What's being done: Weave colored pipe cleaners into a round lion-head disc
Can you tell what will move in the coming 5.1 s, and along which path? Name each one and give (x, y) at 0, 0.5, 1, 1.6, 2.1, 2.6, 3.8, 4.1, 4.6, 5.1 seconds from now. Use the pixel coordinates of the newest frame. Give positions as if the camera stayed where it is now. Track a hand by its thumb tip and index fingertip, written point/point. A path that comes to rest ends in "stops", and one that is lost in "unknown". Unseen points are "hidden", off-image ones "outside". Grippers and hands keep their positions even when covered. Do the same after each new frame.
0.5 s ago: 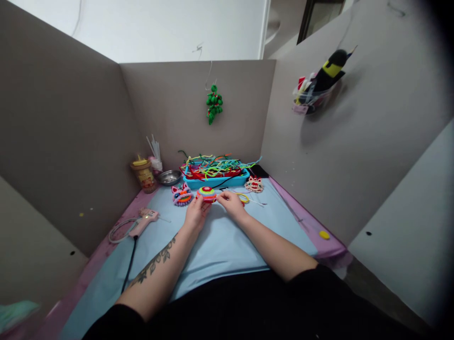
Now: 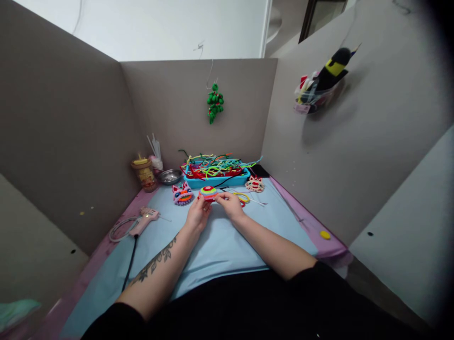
rainbow pipe cleaner disc: (209, 194) (210, 193) (208, 194) (209, 191) (215, 195) (217, 197) (215, 198) (216, 198) (214, 201) (217, 198)
left hand: (205, 194)/(207, 194) (207, 195)/(209, 194) (206, 196)/(205, 200) (203, 195)/(203, 197) (212, 198)/(211, 202) (211, 199)/(209, 205) (207, 198)/(208, 199) (209, 198)/(209, 200) (208, 196)/(210, 197) (212, 198)/(214, 196)
right hand: (216, 197)/(216, 199) (216, 195)/(216, 200) (213, 197)/(215, 202) (215, 197)/(217, 200) (218, 193)/(219, 184) (215, 199)/(217, 187) stops

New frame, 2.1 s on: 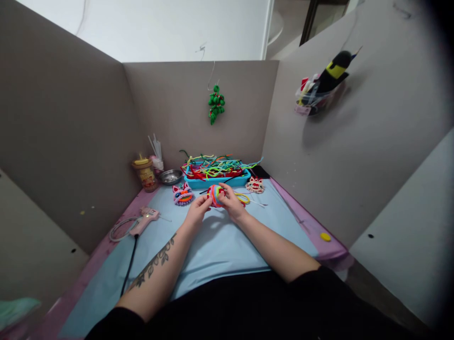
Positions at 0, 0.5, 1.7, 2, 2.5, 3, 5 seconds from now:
rainbow pipe cleaner disc: (216, 195) (218, 197) (216, 199) (216, 199) (214, 202) (218, 199) (196, 196)
left hand: (213, 199)/(212, 202) (212, 199)/(210, 206) (208, 199)/(208, 199) (209, 198)/(209, 200) (208, 197)/(211, 197) (212, 198)/(215, 197) (195, 196)/(196, 196)
right hand: (219, 194)/(219, 185) (216, 199)/(217, 187) (216, 201)/(216, 188) (217, 200)/(217, 188) (215, 205)/(214, 191) (217, 198)/(217, 190) (202, 207)/(203, 206)

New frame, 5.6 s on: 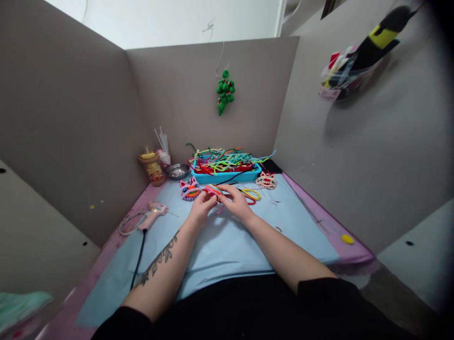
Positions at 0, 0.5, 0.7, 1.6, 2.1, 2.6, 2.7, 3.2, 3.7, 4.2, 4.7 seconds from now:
left hand: (218, 197)/(216, 193) (222, 198)/(217, 189) (223, 199)/(217, 189) (223, 199)/(219, 190) (213, 193)/(212, 189) (214, 196)/(211, 187) (211, 195)/(210, 188) (205, 190)/(203, 189) (203, 190)/(205, 190) (211, 190)/(216, 194) (221, 198)/(215, 192)
right hand: (219, 197)/(216, 188) (222, 198)/(217, 191) (222, 197)/(217, 192) (223, 197)/(220, 194) (219, 202)/(214, 192) (221, 200)/(215, 187) (221, 201)/(217, 185) (212, 208)/(213, 207) (221, 197)/(220, 191) (218, 206)/(213, 190) (220, 201)/(214, 189)

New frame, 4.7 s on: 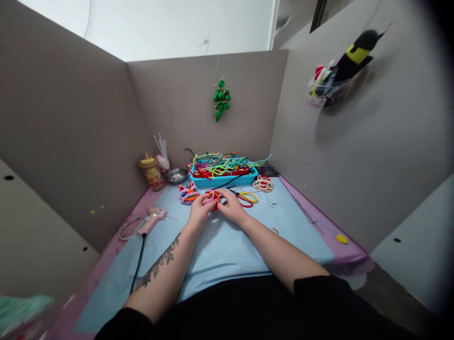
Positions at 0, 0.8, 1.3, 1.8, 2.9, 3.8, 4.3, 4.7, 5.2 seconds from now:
rainbow pipe cleaner disc: (214, 200) (216, 208) (214, 203) (220, 200) (221, 201) (208, 197) (206, 194) (207, 194) (210, 194)
left hand: (218, 201)/(213, 196) (223, 202)/(216, 201) (213, 197)/(212, 196) (218, 204)/(218, 194) (217, 203)/(216, 202) (208, 196)/(209, 195) stops
right hand: (218, 204)/(212, 192) (220, 202)/(214, 203) (217, 205)/(212, 192) (214, 210)/(216, 187) (216, 209)/(216, 191) (217, 207)/(215, 192) (213, 204)/(217, 199) (216, 200)/(217, 199) (219, 198)/(221, 197)

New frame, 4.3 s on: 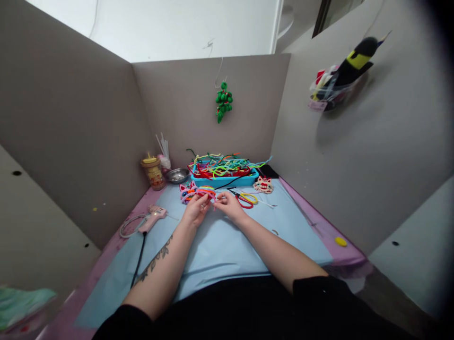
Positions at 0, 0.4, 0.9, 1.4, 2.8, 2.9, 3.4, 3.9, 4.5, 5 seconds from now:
rainbow pipe cleaner disc: (206, 194) (208, 194) (211, 194) (217, 197) (219, 197) (219, 197) (220, 198) (219, 199) (223, 213) (217, 197)
left hand: (209, 195)/(207, 193) (208, 193)/(208, 192) (212, 194)/(211, 192) (219, 201)/(217, 197) (218, 199)/(211, 194) (218, 199)/(210, 195) (220, 201)/(211, 195) (221, 203)/(210, 196) (221, 212)/(217, 199) (214, 200)/(206, 191)
right hand: (213, 204)/(218, 199) (217, 200)/(218, 200) (219, 198)/(222, 197) (220, 195)/(221, 187) (219, 196)/(224, 190) (219, 197)/(224, 190) (218, 198)/(223, 190) (221, 196)/(221, 187) (224, 204)/(222, 205) (224, 195)/(220, 186)

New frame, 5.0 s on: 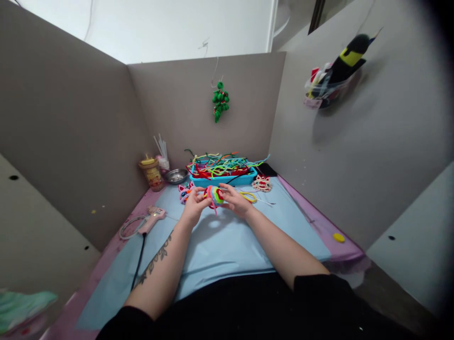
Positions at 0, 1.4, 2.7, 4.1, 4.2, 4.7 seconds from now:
right hand: (221, 195)/(218, 186) (217, 199)/(216, 200) (215, 198)/(217, 199) (218, 199)/(216, 203) stops

